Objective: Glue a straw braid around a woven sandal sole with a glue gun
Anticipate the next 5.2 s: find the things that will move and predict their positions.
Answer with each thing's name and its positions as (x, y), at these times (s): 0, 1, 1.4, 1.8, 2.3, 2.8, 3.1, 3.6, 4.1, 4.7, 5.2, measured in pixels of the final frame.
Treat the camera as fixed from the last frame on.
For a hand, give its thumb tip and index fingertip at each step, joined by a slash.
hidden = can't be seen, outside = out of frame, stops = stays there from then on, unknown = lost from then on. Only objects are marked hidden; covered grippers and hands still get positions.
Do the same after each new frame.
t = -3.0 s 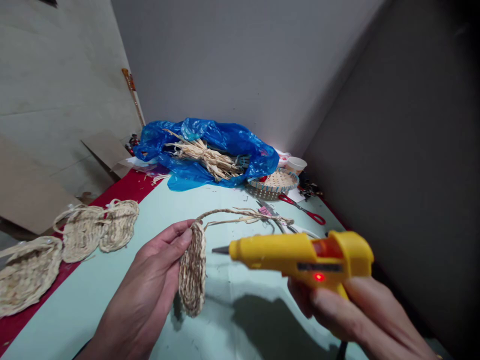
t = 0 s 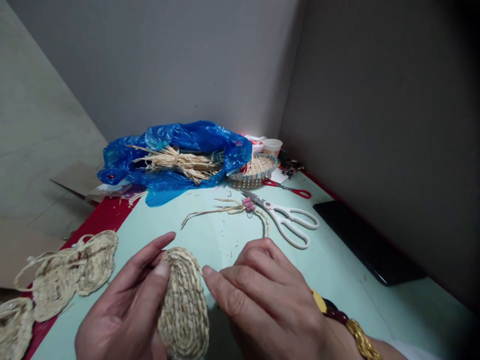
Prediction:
oval woven straw sole: (182, 303) (183, 301) (177, 295) (176, 294) (221, 288) (229, 288) (229, 287) (230, 297) (229, 315) (232, 310) (227, 306)
straw braid with pink clip: (259, 215) (259, 217) (258, 218) (257, 220) (262, 216) (264, 216) (265, 215) (267, 217) (270, 219) stops
left hand: (175, 247)/(166, 237) (175, 254)/(163, 248) (165, 249)/(156, 248) (159, 250)/(149, 251) (167, 255)/(185, 242) (210, 265)/(209, 261) (214, 267)/(210, 262) (188, 250)/(183, 240) (209, 266)/(197, 288) (236, 285)/(230, 271) (232, 282)/(230, 289)
right hand: (224, 292)/(201, 279) (215, 298)/(195, 268) (202, 295)/(177, 268) (199, 289)/(178, 261) (240, 267)/(208, 256) (246, 269)/(215, 261) (247, 266)/(215, 257) (251, 274)/(214, 267) (250, 286)/(207, 286) (252, 285)/(215, 295) (243, 290)/(223, 273)

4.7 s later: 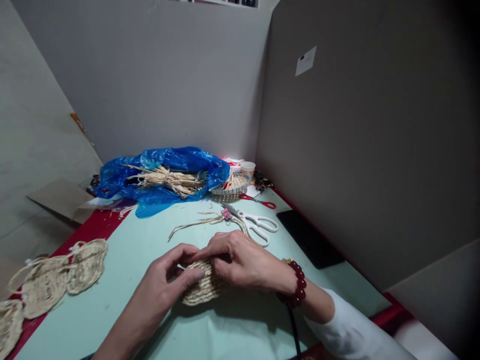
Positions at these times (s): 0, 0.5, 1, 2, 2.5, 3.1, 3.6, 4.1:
oval woven straw sole: (203, 283) (199, 280) (206, 272) (210, 293) (213, 300) (209, 292) (190, 265) (192, 260)
straw braid with pink clip: (238, 222) (236, 222) (223, 219) (235, 238) (227, 218) (227, 218) (234, 219) (234, 219)
left hand: (206, 263)/(204, 259) (204, 265)/(204, 272) (196, 258)/(197, 253) (197, 269)/(194, 264) (195, 275)/(186, 259) (195, 270)/(193, 266) (174, 252)/(176, 250) (175, 249)/(185, 242)
right hand: (218, 265)/(191, 274) (211, 268)/(197, 256) (220, 242)/(212, 246) (221, 247)/(213, 251) (220, 257)/(205, 260) (224, 264)/(206, 278) (205, 258)/(205, 251) (206, 255)/(208, 253)

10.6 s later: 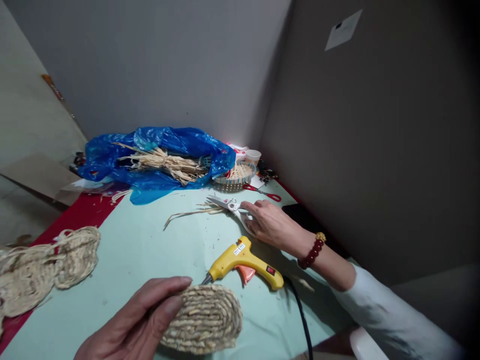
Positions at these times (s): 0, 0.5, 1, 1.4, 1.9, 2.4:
oval woven straw sole: hidden (198, 294) (215, 317) (216, 339) (204, 359) (209, 347)
right hand: (250, 220)/(242, 212) (219, 285)/(208, 293) (227, 275)/(220, 283) (209, 297)/(204, 288) (193, 305)/(186, 294) (202, 289)/(194, 284)

